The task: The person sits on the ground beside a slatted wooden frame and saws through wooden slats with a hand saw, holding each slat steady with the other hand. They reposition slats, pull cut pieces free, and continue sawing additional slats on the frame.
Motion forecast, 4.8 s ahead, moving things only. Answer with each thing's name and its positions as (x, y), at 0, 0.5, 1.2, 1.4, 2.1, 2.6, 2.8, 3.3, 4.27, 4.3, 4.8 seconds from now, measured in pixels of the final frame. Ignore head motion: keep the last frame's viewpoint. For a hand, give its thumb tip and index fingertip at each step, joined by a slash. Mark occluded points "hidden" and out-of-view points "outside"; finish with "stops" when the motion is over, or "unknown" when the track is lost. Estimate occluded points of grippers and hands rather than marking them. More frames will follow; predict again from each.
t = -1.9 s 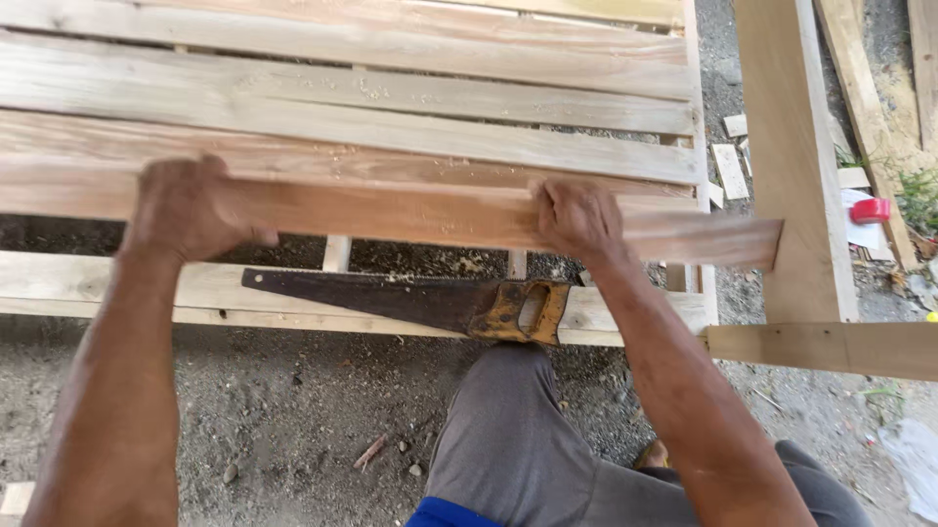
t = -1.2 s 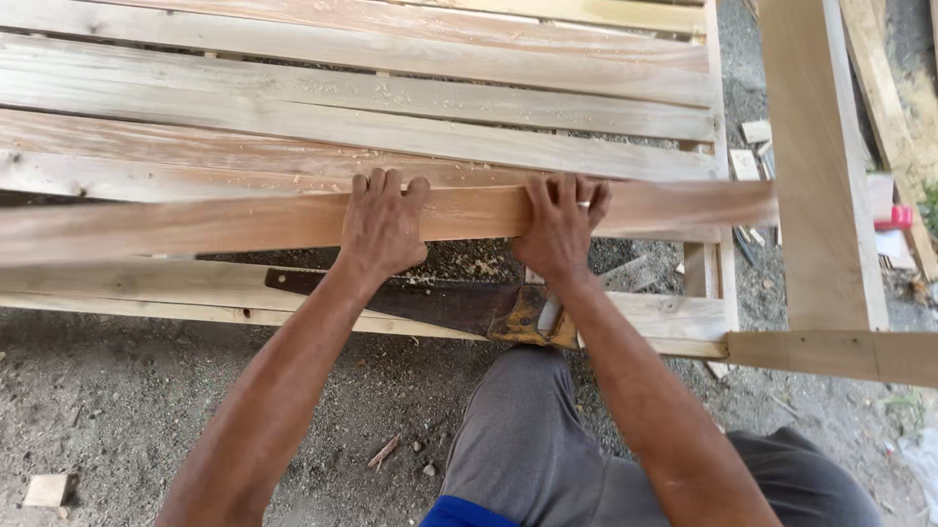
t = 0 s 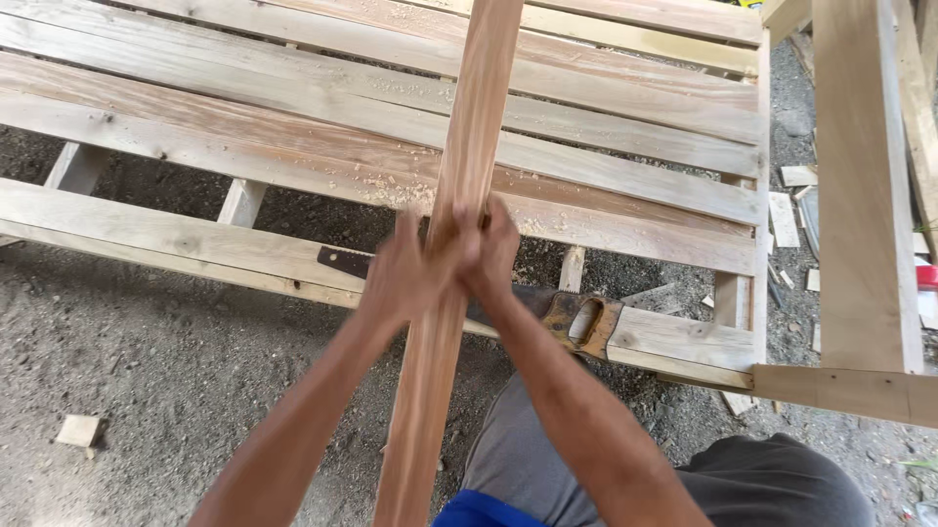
reddish wooden slat: (454, 234) (441, 264) (498, 174) (456, 214) (442, 203) (433, 199) (398, 201) (384, 221) (399, 216) (394, 218) (393, 228)
left hand: (463, 243)/(401, 223) (466, 152)/(455, 166) (452, 122)/(414, 136) (429, 185)/(399, 197) (375, 188)/(376, 187) (428, 213)/(447, 186) (462, 233)/(484, 202) (469, 252)/(489, 217) (458, 251)/(480, 216) (455, 249)/(478, 215) (457, 260)/(475, 227)
right hand: (451, 206)/(459, 215) (460, 146)/(475, 121) (535, 260)/(551, 212) (530, 294)/(537, 240) (491, 255)/(495, 192) (577, 276)/(577, 218) (614, 287)/(604, 228) (616, 290)/(607, 243) (604, 296)/(599, 243) stops

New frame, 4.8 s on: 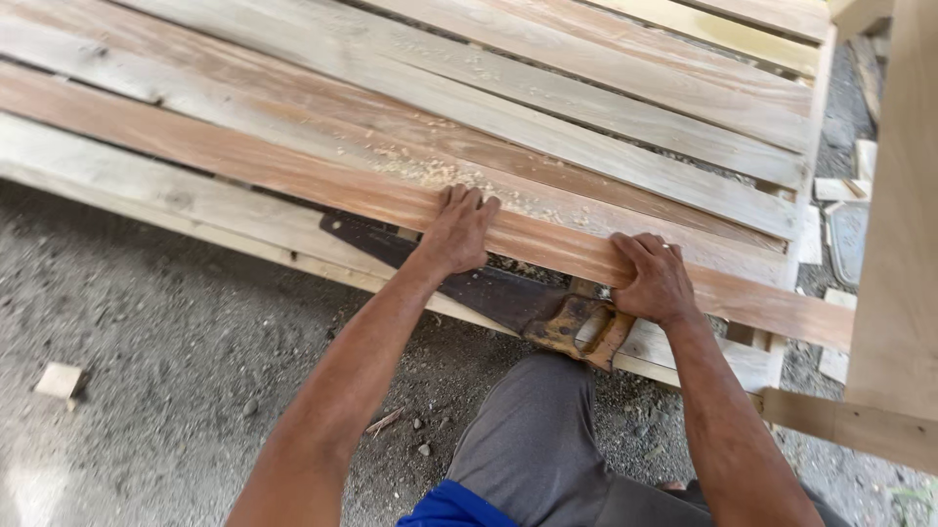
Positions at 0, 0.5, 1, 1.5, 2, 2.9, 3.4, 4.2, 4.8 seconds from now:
hand saw with wooden handle: (498, 296) (498, 296) (506, 312) (840, 327) outside (900, 438) (937, 457) outside outside
reddish wooden slat: (403, 202) (474, 236) (504, 254) (537, 265) (547, 260) (565, 269) (582, 275) (603, 299) (593, 292)
left hand: (468, 242)/(490, 209) (476, 267)/(481, 217) (537, 266)/(532, 221) (672, 179)/(658, 190) (729, 283)/(718, 281) (756, 298)/(715, 303) (787, 297)/(743, 304) (800, 325)/(758, 330) (797, 326)/(751, 333)
right hand: (622, 294)/(618, 238) (571, 296)/(594, 256) (555, 373)/(580, 354) (752, 407)/(760, 414) (819, 450)/(824, 455) (780, 498)/(801, 474) (805, 512)/(823, 483) outside outside

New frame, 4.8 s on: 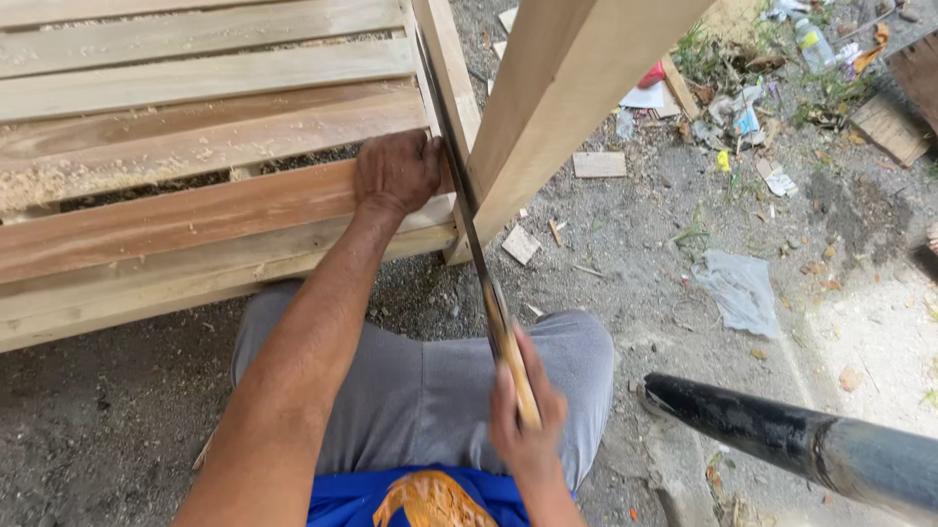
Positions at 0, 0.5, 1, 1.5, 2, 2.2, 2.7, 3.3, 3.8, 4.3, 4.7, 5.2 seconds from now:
hand saw with wooden handle: (473, 242) (471, 240) (458, 169) (473, 253) (477, 274) (466, 231) (482, 296) (457, 185) (474, 263) (467, 251) (469, 244) (457, 195)
reddish wooden slat: (220, 209) (224, 213) (232, 210) (220, 213) (218, 217) (220, 215) (216, 216) (199, 218) (185, 221) (195, 217) (206, 223) (195, 212)
left hand: (440, 141)/(423, 169) (439, 137)/(424, 156) (432, 136)/(420, 159) (431, 137)/(418, 161) (435, 143)/(419, 170) (436, 138)/(417, 168) (431, 131)/(416, 162) (432, 132)/(420, 158) (430, 137)/(413, 168) (436, 137)/(418, 175) (437, 140)/(418, 178) (418, 165)/(397, 151)
right hand: (503, 349)/(515, 308) (497, 350)/(509, 312) (486, 306)/(497, 274) (501, 367)/(516, 329) (503, 381)/(519, 343) (491, 340)/(506, 306) (507, 398)/(523, 356) (475, 303)/(491, 270) (504, 381)/(519, 341) (497, 362)/(510, 325) (497, 351)/(511, 317) (484, 310)/(499, 276)

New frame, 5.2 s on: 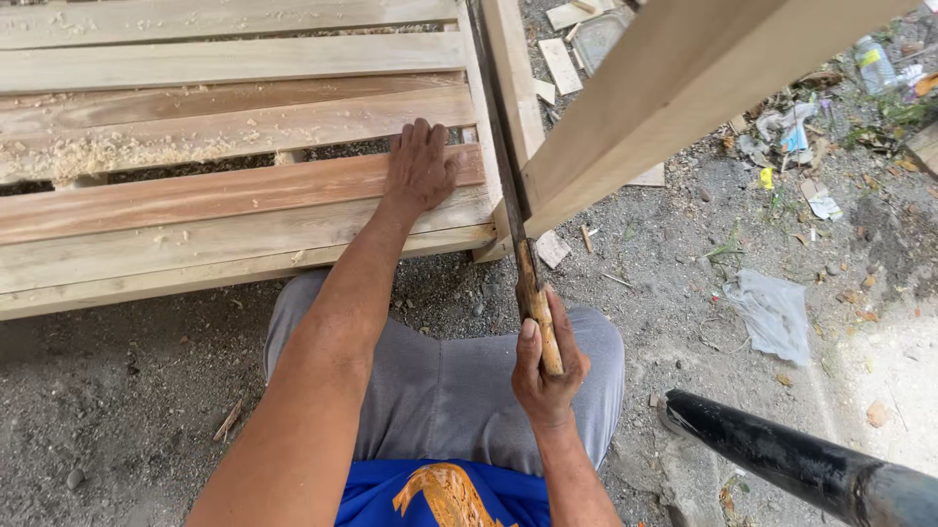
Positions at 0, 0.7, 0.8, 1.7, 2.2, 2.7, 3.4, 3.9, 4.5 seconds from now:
hand saw with wooden handle: (511, 198) (454, 146) (441, 137) (173, 148) (185, 141) (218, 121) (219, 107) (240, 105) (260, 93)
reddish wooden slat: (242, 192) (131, 140) (88, 120) outside outside outside outside outside outside
pale wooden slat with knots: (242, 135) (242, 135) (242, 135) (242, 135) (242, 135) (242, 135) (242, 135) (242, 135) (37, 114)
left hand: (463, 161)/(443, 145) (451, 180)/(455, 158) (448, 172)/(451, 148) (300, 192)/(269, 166) (294, 187)/(259, 157) (232, 159)/(210, 174) (231, 162)/(209, 175) (305, 161)/(270, 138) (317, 151)/(267, 116)
right hand: (529, 317)/(546, 284) (491, 271)/(509, 241) (481, 260)/(501, 229) (329, 236)/(289, 207) (347, 208)/(315, 169) (350, 178)/(344, 145) (351, 197)/(331, 157) (364, 184)/(351, 158) (388, 193)/(368, 164)

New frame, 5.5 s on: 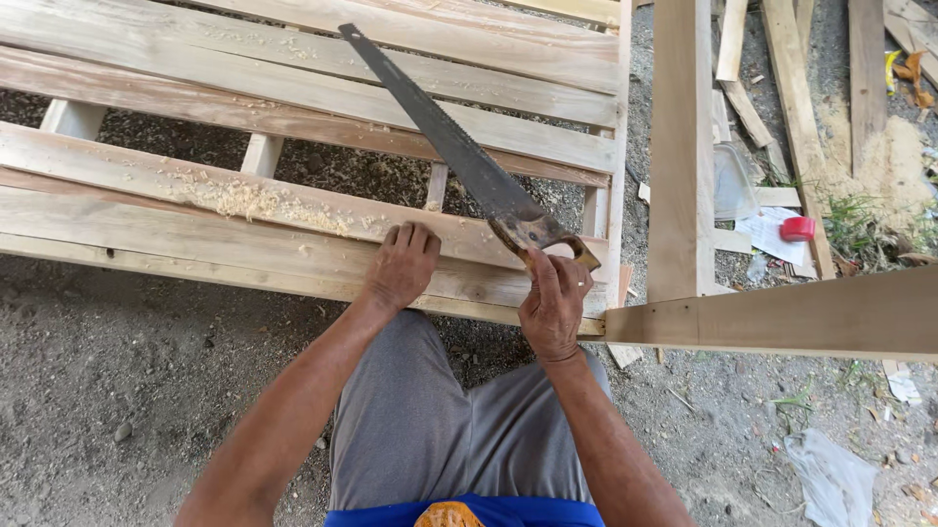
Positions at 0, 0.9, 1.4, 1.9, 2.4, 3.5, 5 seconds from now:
hand saw with wooden handle: (476, 168) (457, 147) stops
pale wooden slat with knots: (300, 206) (236, 227) (271, 194) (315, 168) (347, 100) (255, 185) (350, 153)
left hand: (430, 244)/(427, 233) (308, 230)/(227, 231) (187, 187)/(138, 140) (199, 188)/(187, 118) (353, 135)/(385, 50) (327, 118)/(218, 19) (285, 79)/(266, 70)
right hand: (541, 276)/(535, 249) (453, 310)/(482, 258) (489, 223)/(485, 212) (488, 183)/(491, 111) (471, 152)/(472, 88) (247, 267)/(247, 253) (388, 250)/(401, 154)

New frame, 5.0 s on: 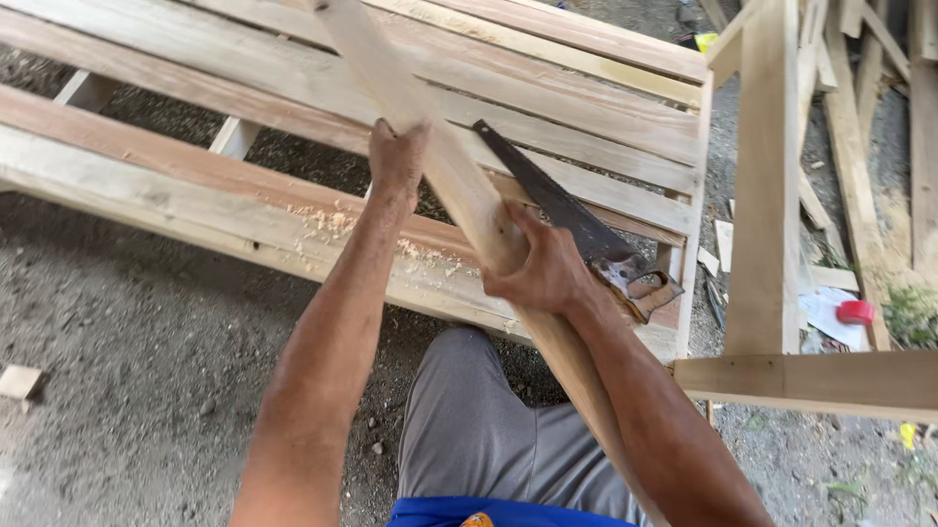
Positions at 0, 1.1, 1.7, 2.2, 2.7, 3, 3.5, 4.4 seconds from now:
pale wooden slat with knots: (462, 190) (413, 161) (397, 164) (406, 186) (386, 180) (384, 189) (404, 194) (479, 225)
left hand: (427, 127)/(409, 117) (345, 131)/(336, 136) (408, 163)/(388, 173) (357, 166)/(354, 173) (419, 196)/(416, 191) (441, 212)/(423, 215) (476, 222)/(449, 223) (610, 294)/(612, 244)
right hand: (496, 276)/(513, 198) (481, 232)/(469, 173) (525, 241)/(520, 175) (454, 242)/(461, 178) (488, 254)/(501, 196) (514, 264)/(527, 211) (549, 269)/(561, 220) (608, 296)/(624, 288)

